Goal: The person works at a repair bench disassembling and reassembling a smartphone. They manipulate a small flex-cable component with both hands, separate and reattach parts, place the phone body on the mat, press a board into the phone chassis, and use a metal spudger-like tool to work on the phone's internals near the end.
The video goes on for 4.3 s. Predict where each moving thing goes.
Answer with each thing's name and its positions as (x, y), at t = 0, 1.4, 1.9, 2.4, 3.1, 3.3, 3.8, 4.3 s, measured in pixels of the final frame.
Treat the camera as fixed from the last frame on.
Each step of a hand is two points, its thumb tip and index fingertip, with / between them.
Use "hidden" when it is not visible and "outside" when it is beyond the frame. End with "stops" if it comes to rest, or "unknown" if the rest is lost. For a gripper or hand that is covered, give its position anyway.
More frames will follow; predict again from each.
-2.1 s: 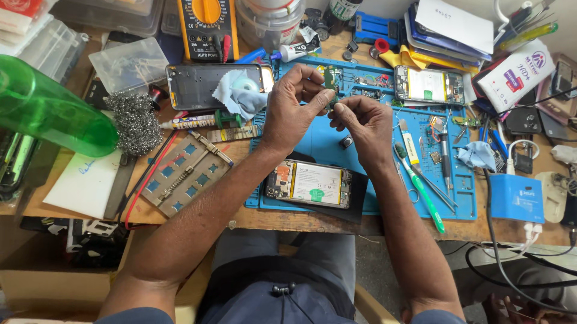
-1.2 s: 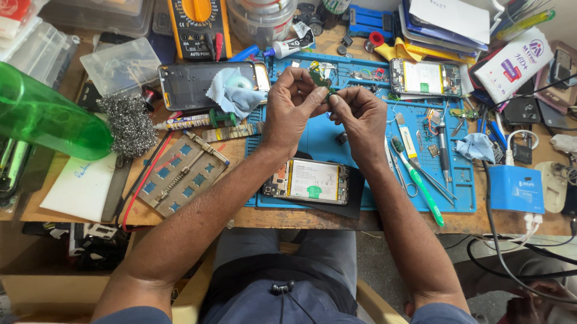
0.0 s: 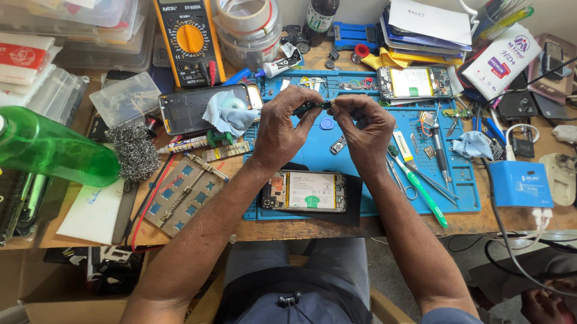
small green circuit board: (316, 105) (317, 110) (317, 110) (316, 111) (307, 109) (305, 111) (311, 116) (310, 111)
left hand: (323, 111)/(321, 99) (322, 115)/(313, 110) (320, 116)/(315, 112) (321, 117)/(316, 112) (318, 109)/(310, 105) (318, 110)/(311, 104) (327, 120)/(324, 106) (324, 115)/(317, 99)
right hand: (334, 108)/(337, 103) (328, 113)/(333, 106) (327, 112)/(332, 106) (331, 110)/(335, 108) (326, 112)/(331, 100) (326, 110)/(328, 103) (334, 103)/(336, 100) (349, 96)/(349, 90)

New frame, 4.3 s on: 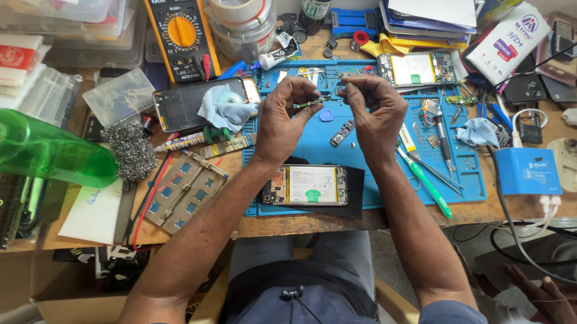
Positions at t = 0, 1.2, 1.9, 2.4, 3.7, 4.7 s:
small green circuit board: (309, 103) (315, 114) (316, 104) (316, 105) (311, 98) (307, 95)
left hand: (323, 106)/(316, 91) (324, 121)/(307, 103) (321, 110)/(317, 99) (319, 111)/(315, 99) (316, 106)/(317, 85) (315, 104)/(316, 81)
right hand: (348, 87)/(349, 80) (327, 115)/(329, 112) (329, 102)/(330, 101) (328, 100)/(327, 106) (324, 110)/(323, 92) (321, 110)/(318, 92)

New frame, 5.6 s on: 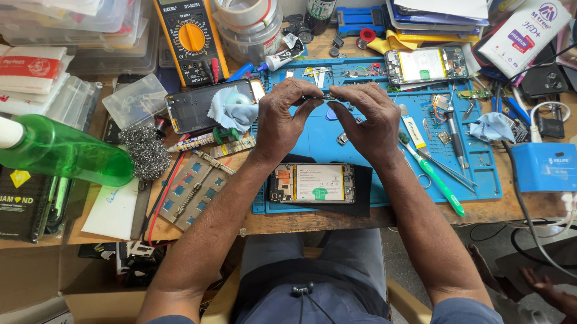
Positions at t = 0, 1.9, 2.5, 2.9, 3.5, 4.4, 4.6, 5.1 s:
small green circuit board: (323, 97) (390, 103) (360, 184) (373, 184) (358, 184) (353, 185) stops
left hand: (322, 102)/(321, 93) (328, 122)/(329, 112) (331, 165)/(345, 168) (338, 175)/(356, 174) (336, 169)/(347, 162) (339, 175)/(348, 163) (337, 183)/(347, 163) (330, 206)/(353, 155)
right hand: (331, 105)/(332, 90) (403, 97)/(407, 90) (368, 183)/(368, 169) (379, 181)/(379, 172) (365, 181)/(364, 173) (363, 184)/(364, 174) (369, 187)/(371, 177) (366, 192)/(370, 177)

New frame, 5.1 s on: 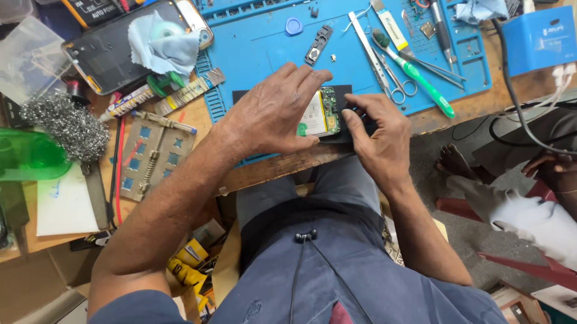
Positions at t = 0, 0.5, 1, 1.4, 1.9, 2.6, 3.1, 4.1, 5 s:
small green circuit board: (330, 109) (353, 35) (349, 38) (347, 35) (347, 25) (325, 62) (325, 66) (324, 66) (326, 81)
opened smartphone body with white battery and green sticker: (294, 118) (327, 84) (341, 83) (339, 82) (340, 81) (321, 111) (321, 115) (321, 115) (320, 127)
left hand: (310, 139)/(325, 75) (334, 34)/(344, 16) (326, 28)/(333, 18) (328, 35)/(331, 22) (330, 21)/(332, 16) (310, 75)/(318, 53) (314, 75)/(319, 57) (313, 76)/(319, 56) (317, 70)/(318, 71)
right hand: (346, 115)/(348, 97) (371, 50)/(364, 27) (367, 44)/(359, 17) (363, 45)/(356, 14) (362, 30)/(358, 7) (342, 62)/(336, 50) (337, 66)/(334, 55) (337, 65)/(331, 57) (334, 77)/(331, 67)

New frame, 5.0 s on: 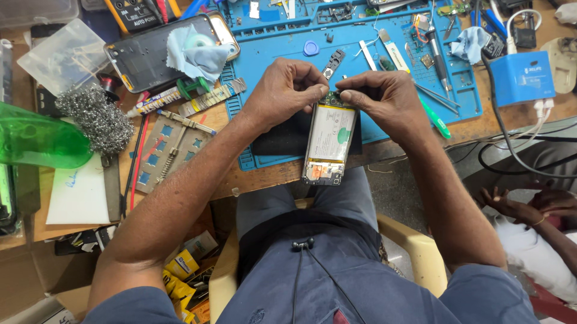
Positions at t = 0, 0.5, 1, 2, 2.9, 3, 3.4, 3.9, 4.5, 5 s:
small green circuit board: (335, 99) (334, 89) (357, 63) (342, 66) (342, 66) (344, 66) (344, 64) (346, 62) (349, 58) (344, 52)
opened smartphone body with white battery and green sticker: (330, 139) (307, 125) (344, 89) (335, 98) (333, 99) (333, 99) (333, 97) (334, 98) (333, 94) (333, 90)
left hand: (327, 89)/(328, 90) (330, 70)/(330, 71) (334, 53)/(342, 42) (326, 82)/(325, 61) (328, 80)/(327, 66) (328, 80)/(328, 65) (328, 80)/(326, 63) (329, 79)/(328, 61) (329, 77)/(328, 57) (335, 73)/(333, 32)
right hand: (342, 96)/(340, 87) (344, 91)/(343, 80) (371, 79)/(376, 55) (353, 86)/(355, 74) (344, 86)/(355, 70) (347, 85)/(356, 68) (349, 84)/(357, 62) (354, 80)/(360, 67) (352, 76)/(365, 63) (355, 70)/(363, 62)

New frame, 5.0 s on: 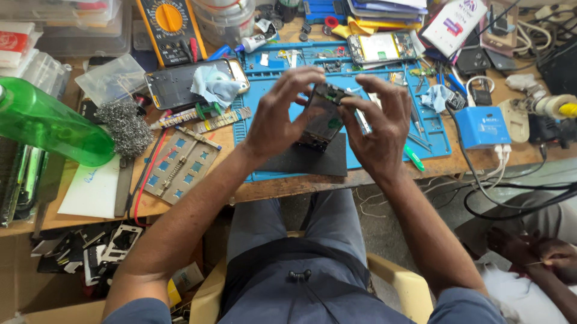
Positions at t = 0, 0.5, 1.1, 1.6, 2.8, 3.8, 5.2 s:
small green circuit board: (332, 95) (394, 113) (334, 131) (327, 133) (337, 129) (334, 130) (324, 122)
opened smartphone body with white battery and green sticker: (320, 120) (297, 133) (292, 150) stops
left hand: (324, 109)/(322, 78) (312, 116)/(334, 105) (331, 135)/(334, 125) (327, 138)/(329, 130) (321, 131)/(330, 120) (326, 129)/(328, 131) (318, 126)/(323, 125)
right hand: (340, 109)/(346, 102) (402, 114)/(406, 115) (343, 138)/(349, 130) (336, 139)/(340, 127) (343, 136)/(345, 128) (335, 130)/(337, 118) (331, 130)/(339, 118)

